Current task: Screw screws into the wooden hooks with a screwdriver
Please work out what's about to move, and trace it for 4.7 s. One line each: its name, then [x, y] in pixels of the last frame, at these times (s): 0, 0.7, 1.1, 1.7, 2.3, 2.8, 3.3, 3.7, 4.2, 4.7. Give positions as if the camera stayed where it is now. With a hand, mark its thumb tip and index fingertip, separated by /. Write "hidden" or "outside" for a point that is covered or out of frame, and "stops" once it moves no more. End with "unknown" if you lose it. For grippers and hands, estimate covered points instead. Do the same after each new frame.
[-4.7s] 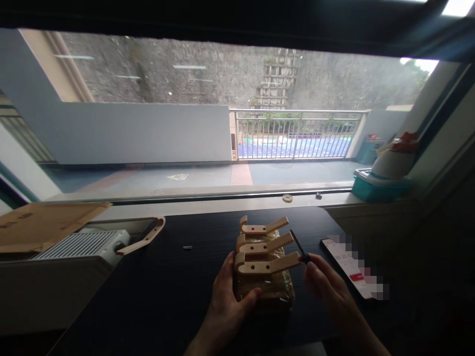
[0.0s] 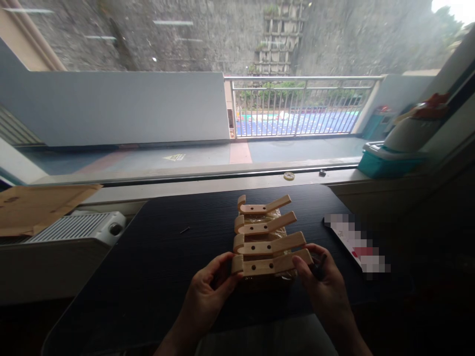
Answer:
black-handled screwdriver: [315, 262] [327, 274] [323, 266] [320, 266] [314, 271] [266, 241] [266, 257] [259, 268] stops
single wooden hook: [270, 265] [270, 267] [271, 265] [272, 266] [272, 283] [272, 283] [260, 270] [258, 262] stops
left hand: [240, 274]/[235, 256] [238, 276]/[230, 254] [239, 274]/[234, 255] [241, 273]/[233, 251] [226, 231]/[237, 223] [259, 216]/[272, 212] [239, 277]/[231, 248] [248, 275]/[241, 256] [251, 264]/[242, 254] [241, 288]/[238, 285]
right hand: [296, 254]/[302, 248] [306, 262]/[311, 248] [301, 258]/[302, 245] [303, 260]/[306, 244] [283, 262]/[269, 257] [266, 251]/[258, 255] [268, 263]/[257, 261] [261, 266]/[255, 265] [261, 269]/[257, 272] [261, 268]/[256, 268]

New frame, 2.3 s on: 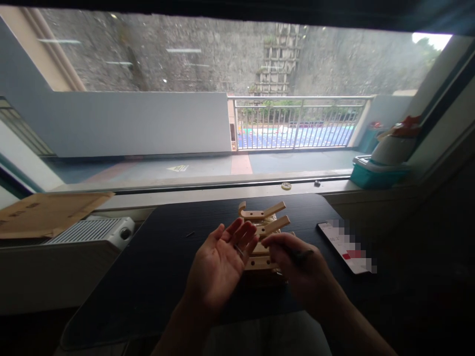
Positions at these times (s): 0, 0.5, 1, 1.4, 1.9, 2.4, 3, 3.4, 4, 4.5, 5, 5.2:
black-handled screwdriver: [298, 255] [263, 236] [263, 254] [257, 265] [259, 266] [259, 265] [258, 266] [258, 264] [270, 238] [260, 246] [256, 248] [255, 249]
left hand: [229, 228]/[238, 221] [257, 214]/[267, 212] [239, 271]/[233, 247] [247, 270]/[241, 254] [250, 261]/[242, 254] [241, 281]/[239, 278] [256, 296]/[257, 266] [262, 293]/[259, 261] [262, 293]/[259, 261] [263, 295]/[259, 262] [261, 295]/[262, 264] [260, 296]/[264, 265]
right hand: [275, 249]/[264, 247] [262, 244]/[256, 248] [265, 259]/[255, 257] [259, 262]/[254, 262] [258, 265]/[255, 268] [259, 264]/[254, 264] [257, 263]/[251, 265] [256, 264]/[251, 265] [272, 242]/[273, 249] [261, 248]/[274, 255] [259, 248]/[268, 254] [257, 248]/[266, 256]

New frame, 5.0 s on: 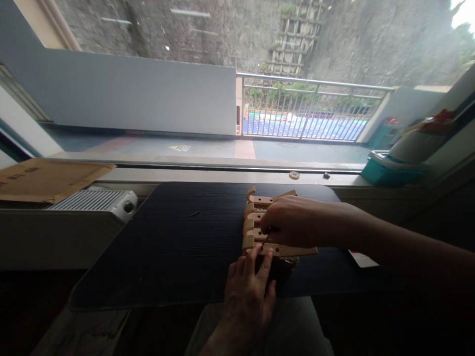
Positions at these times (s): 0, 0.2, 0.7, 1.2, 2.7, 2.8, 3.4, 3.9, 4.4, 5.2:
right hand: [273, 233]/[282, 241] [271, 234]/[279, 242] [275, 237]/[281, 244] [270, 238]/[272, 239] unknown

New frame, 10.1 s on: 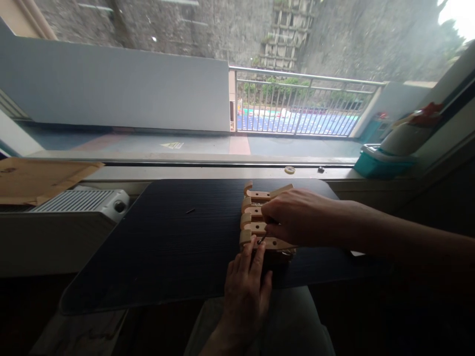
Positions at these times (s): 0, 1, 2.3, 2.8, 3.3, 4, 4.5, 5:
left hand: [264, 269]/[265, 242] [254, 250]/[247, 245] [255, 249]/[249, 232] [255, 245]/[256, 234] [252, 244]/[258, 233] [250, 246]/[254, 224] [248, 259]/[250, 240] [257, 259]/[257, 235]
right hand: [270, 227]/[274, 230] [274, 232]/[272, 232] [271, 227]/[273, 230] [266, 231]/[265, 232] [264, 229]/[267, 232] [266, 228]/[272, 233] [275, 230]/[280, 236] [278, 233]/[274, 237]

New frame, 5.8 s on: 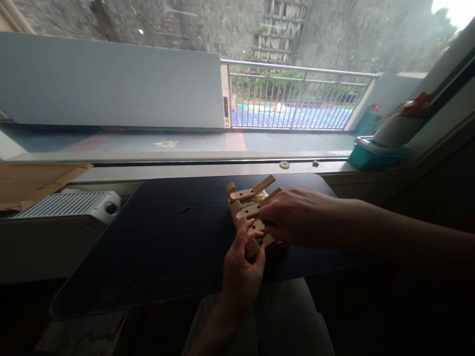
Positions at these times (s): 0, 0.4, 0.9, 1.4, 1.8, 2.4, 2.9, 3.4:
left hand: [262, 245]/[255, 222] [260, 245]/[257, 221] [259, 244]/[258, 224] [260, 244]/[260, 226] [252, 253]/[255, 227] stops

